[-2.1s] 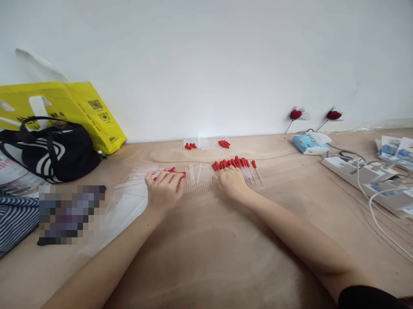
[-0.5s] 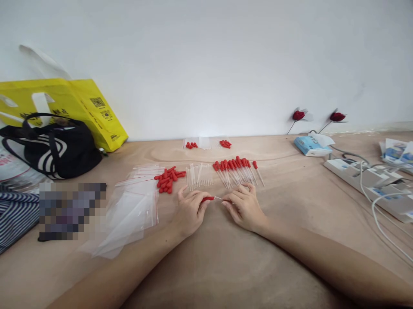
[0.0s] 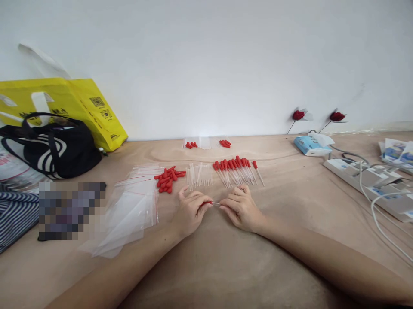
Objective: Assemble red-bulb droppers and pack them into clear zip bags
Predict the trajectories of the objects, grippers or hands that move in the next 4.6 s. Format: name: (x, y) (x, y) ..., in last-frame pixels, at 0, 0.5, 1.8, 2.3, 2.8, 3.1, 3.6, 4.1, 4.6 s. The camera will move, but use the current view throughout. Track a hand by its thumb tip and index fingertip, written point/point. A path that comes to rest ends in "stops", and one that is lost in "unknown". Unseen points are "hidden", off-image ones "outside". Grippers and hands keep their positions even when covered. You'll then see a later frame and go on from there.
red rubber bulb: (208, 203) (209, 207) (212, 166) hidden hidden hidden (212, 165) stops
clear dropper tube: (217, 203) (217, 207) (217, 176) hidden hidden hidden hidden hidden hidden
clear dropper tube: hidden hidden hidden hidden hidden (205, 173) (226, 199) (226, 197) (222, 201)
left hand: (210, 203)/(212, 206) (213, 208)/(213, 211) (178, 182)/(175, 182) (175, 179)/(174, 176) (175, 179)/(175, 178) (174, 179)/(176, 176) (204, 208)/(213, 202) (211, 201)/(214, 202) (210, 200)/(213, 201)
right hand: (223, 206)/(221, 208) (219, 209)/(219, 211) (216, 175)/(216, 177) (198, 170)/(203, 172) (200, 172)/(199, 172) (212, 176)/(213, 177) (238, 201)/(231, 200) (233, 198)/(232, 201) (228, 206)/(224, 205)

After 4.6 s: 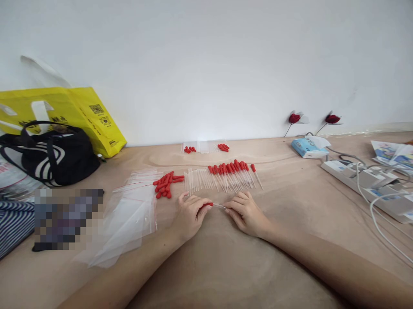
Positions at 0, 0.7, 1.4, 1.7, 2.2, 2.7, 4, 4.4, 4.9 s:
red rubber bulb: (208, 204) (209, 211) (209, 208) (233, 170) hidden hidden hidden hidden hidden
clear dropper tube: (221, 206) (219, 211) (217, 209) (240, 177) hidden hidden hidden hidden hidden
left hand: (209, 205)/(212, 206) (212, 211)/(213, 214) (212, 209)/(213, 209) (183, 188)/(181, 180) (175, 183)/(176, 178) (178, 183)/(181, 183) (211, 209)/(213, 205) stops
right hand: (228, 211)/(224, 210) (228, 211)/(223, 214) (223, 211)/(221, 212) (238, 178)/(236, 180) (231, 171)/(232, 173) (212, 177)/(213, 178) (229, 208)/(226, 204) (231, 202)/(230, 205) (227, 210)/(223, 209)

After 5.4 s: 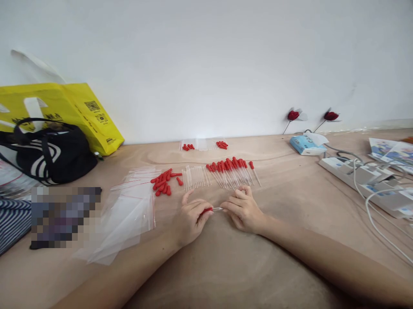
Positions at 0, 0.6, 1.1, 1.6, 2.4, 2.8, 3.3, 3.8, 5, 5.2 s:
red rubber bulb: (208, 209) (207, 208) (235, 165) hidden hidden hidden hidden hidden hidden hidden
clear dropper tube: (219, 209) (216, 207) (241, 171) hidden hidden hidden hidden hidden hidden hidden
red rubber bulb: hidden hidden hidden hidden (197, 197) (204, 201) (205, 198) (204, 200) (208, 210) (205, 205)
clear dropper tube: hidden hidden hidden hidden hidden (222, 196) (218, 198) (216, 200) (216, 209) (214, 204)
left hand: (210, 210)/(212, 213) (210, 209)/(212, 211) (184, 189)/(180, 181) (181, 185)/(180, 183) (198, 199)/(201, 198) (204, 203)/(209, 199) (204, 200)/(208, 201) (206, 200)/(208, 203) (210, 210)/(212, 213) (208, 205)/(211, 210)
right hand: (227, 209)/(221, 210) (220, 208)/(218, 209) (239, 169)/(237, 171) (233, 169)/(233, 171) (208, 172)/(211, 174) (232, 198)/(227, 197) (230, 202)/(223, 200) (224, 208)/(217, 203) (221, 208)/(220, 209) (220, 205)/(219, 205)

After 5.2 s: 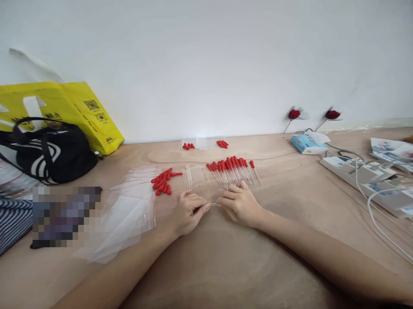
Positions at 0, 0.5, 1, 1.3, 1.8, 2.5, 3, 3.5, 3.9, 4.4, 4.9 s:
red rubber bulb: (205, 204) (243, 162) hidden hidden hidden hidden hidden hidden hidden hidden hidden
clear dropper tube: (215, 203) (247, 169) hidden hidden hidden hidden hidden hidden hidden hidden hidden
red rubber bulb: hidden hidden hidden hidden (201, 199) (206, 200) (206, 199) (207, 205) (208, 206) (208, 206) (207, 179)
clear dropper tube: hidden hidden hidden hidden (216, 175) (220, 199) (218, 202) (217, 204) (217, 205) (216, 206) (218, 186)
left hand: (208, 205)/(212, 209) (177, 188)/(172, 182) (173, 189)/(169, 188) (168, 190)/(171, 187) (199, 202)/(206, 199) (208, 201)/(210, 201) (208, 200)/(211, 200) (208, 205)/(211, 208) (209, 206)/(211, 210) (209, 207)/(212, 211) (196, 191)/(195, 182)
right hand: (221, 204)/(219, 205) (244, 166)/(243, 168) (229, 169)/(229, 171) (207, 174)/(209, 174) (222, 177)/(223, 178) (231, 202)/(225, 203) (226, 207)/(220, 205) (231, 204)/(222, 205) (229, 205)/(223, 207) (222, 205)/(219, 209) (220, 188)/(218, 190)

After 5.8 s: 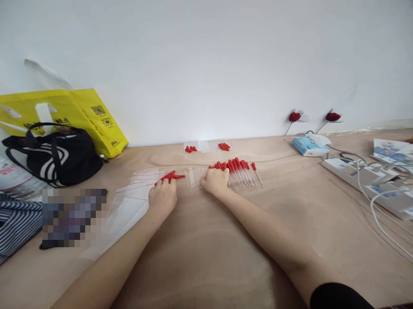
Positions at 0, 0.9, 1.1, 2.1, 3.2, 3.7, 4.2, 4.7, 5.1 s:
clear dropper tube: hidden (225, 198) (222, 199) (221, 208) (220, 202) hidden hidden hidden hidden
left hand: (171, 188)/(173, 185) (211, 204)/(214, 202) (210, 202)/(212, 203) (212, 207)/(214, 211) (208, 203)/(208, 195) (179, 188)/(174, 180) (173, 185)/(170, 181) (168, 184)/(169, 182) (169, 183)/(169, 185)
right hand: (205, 177)/(209, 179) (235, 201)/(231, 201) (232, 202)/(229, 203) (231, 209)/(227, 211) (226, 202)/(227, 202) (234, 173)/(233, 173) (214, 176)/(217, 178) (213, 175)/(213, 175) (233, 195)/(228, 193)

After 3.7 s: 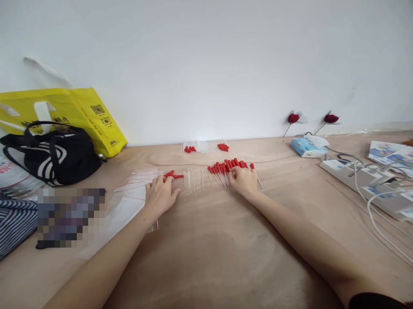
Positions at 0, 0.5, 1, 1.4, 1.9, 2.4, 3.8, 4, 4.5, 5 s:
red rubber bulb: hidden hidden hidden hidden (206, 204) (206, 202) (208, 208) (208, 207) (206, 180) (207, 170)
clear dropper tube: hidden hidden hidden (221, 193) (220, 199) (219, 198) (217, 206) (217, 206) (216, 188) (210, 178)
left hand: (178, 188)/(173, 180) (172, 185)/(169, 181) (166, 184)/(167, 182) (167, 183)/(168, 185) (207, 205)/(210, 207) (209, 204)/(210, 203) (211, 209)/(213, 211) (212, 208)/(213, 210) (194, 193)/(192, 183) (171, 191)/(168, 190)
right hand: (233, 173)/(232, 173) (213, 176)/(216, 178) (212, 176)/(212, 176) (231, 195)/(227, 193) (229, 202)/(225, 200) (227, 200)/(227, 202) (222, 207)/(221, 211) (220, 207)/(220, 210) (220, 193)/(217, 190) (208, 178)/(209, 177)

